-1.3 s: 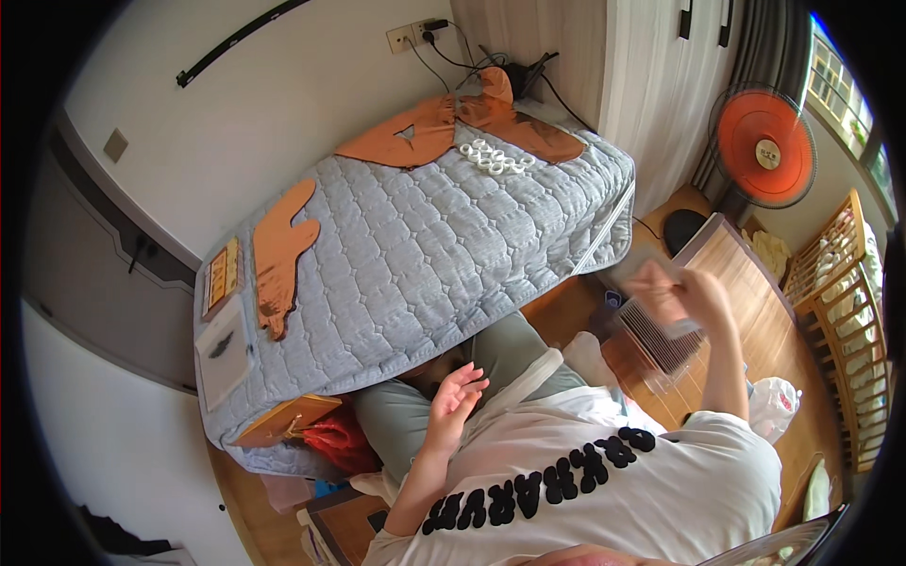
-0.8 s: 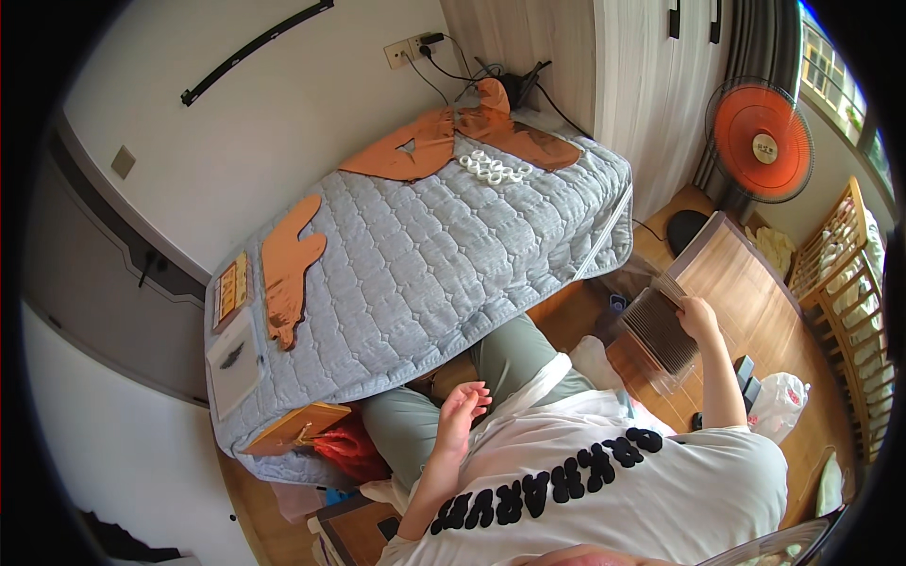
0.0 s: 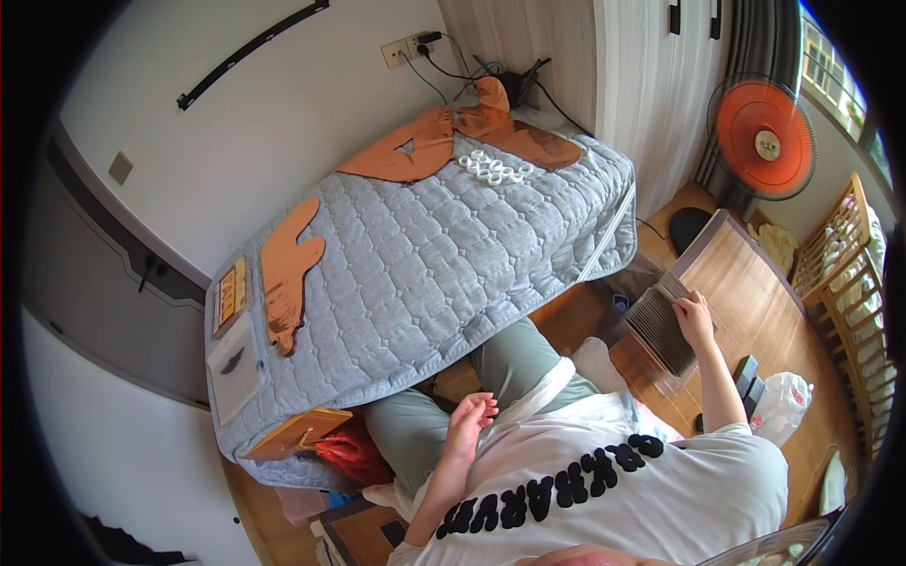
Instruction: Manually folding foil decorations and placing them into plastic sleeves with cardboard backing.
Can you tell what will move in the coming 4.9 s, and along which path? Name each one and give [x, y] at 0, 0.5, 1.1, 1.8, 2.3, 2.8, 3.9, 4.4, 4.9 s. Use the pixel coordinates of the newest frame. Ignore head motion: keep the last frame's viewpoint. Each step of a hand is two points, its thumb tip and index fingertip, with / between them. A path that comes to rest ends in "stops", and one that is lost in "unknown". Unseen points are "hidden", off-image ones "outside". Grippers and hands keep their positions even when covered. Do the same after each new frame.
thin clear peel-off strip: hidden hidden [501, 391] [501, 391] hidden hidden [408, 436] [356, 443] hidden
left hand: [480, 401]/[487, 395] [475, 406]/[482, 400] [489, 404]/[496, 398] [488, 408]/[495, 403] [488, 407]/[495, 402] [499, 412]/[495, 391] [394, 441]/[398, 440] [351, 452]/[347, 459] [363, 463]/[362, 467]
right hand: [677, 305]/[678, 303] [681, 307]/[681, 304] [678, 310]/[678, 307] [668, 313]/[665, 294] [663, 310]/[663, 287] [487, 405]/[467, 400] [411, 434]/[408, 433] [364, 439]/[364, 435] [362, 454]/[362, 454]

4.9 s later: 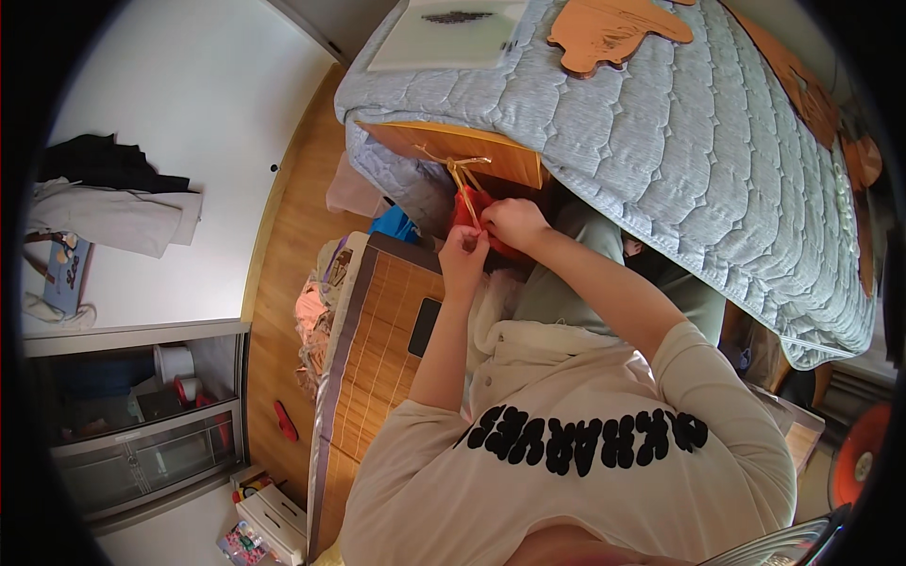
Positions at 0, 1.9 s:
left hand: [484, 232]/[478, 235] [727, 220]/[733, 195]
right hand: [491, 223]/[490, 221] [799, 380]/[800, 383]

